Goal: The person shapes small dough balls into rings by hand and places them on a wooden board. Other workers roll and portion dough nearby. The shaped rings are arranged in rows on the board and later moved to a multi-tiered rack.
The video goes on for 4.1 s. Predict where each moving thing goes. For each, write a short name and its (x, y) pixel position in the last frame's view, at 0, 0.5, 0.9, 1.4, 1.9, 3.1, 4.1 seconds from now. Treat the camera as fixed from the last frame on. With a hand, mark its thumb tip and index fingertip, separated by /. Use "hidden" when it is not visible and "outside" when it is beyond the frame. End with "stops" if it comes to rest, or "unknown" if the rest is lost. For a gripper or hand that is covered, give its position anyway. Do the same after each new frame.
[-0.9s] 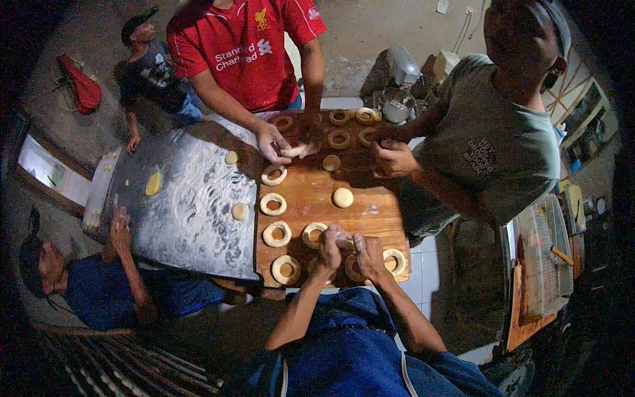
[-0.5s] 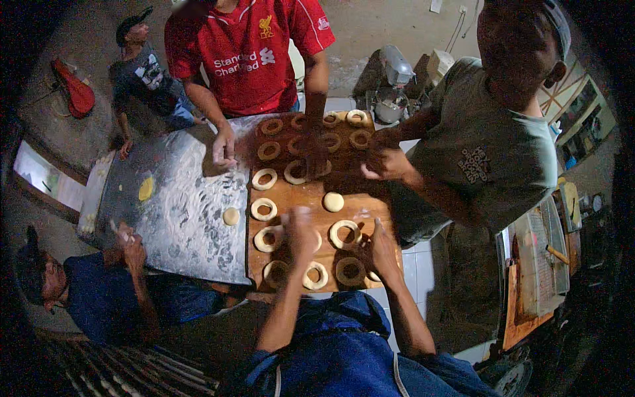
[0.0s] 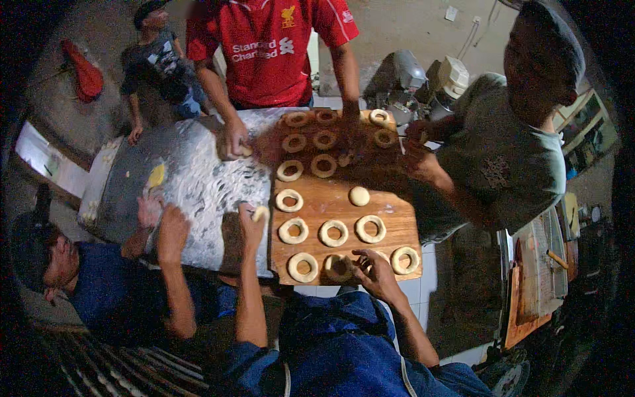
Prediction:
pale round dough piece: (260, 213) (287, 273) (270, 286) (265, 287) (295, 277) (352, 247) (367, 202)
left hand: (264, 213)/(255, 209) (286, 276)/(288, 274) (275, 288)/(276, 282) (259, 288)/(264, 276) (279, 258)/(292, 256) (339, 229)/(346, 227) (355, 194)/(346, 186)
right hand: (355, 269)/(358, 253) (293, 282)/(297, 273) (277, 290)/(283, 274) (286, 275)/(278, 280) (299, 266)/(298, 255) (357, 238)/(359, 251) (384, 240)/(393, 221)

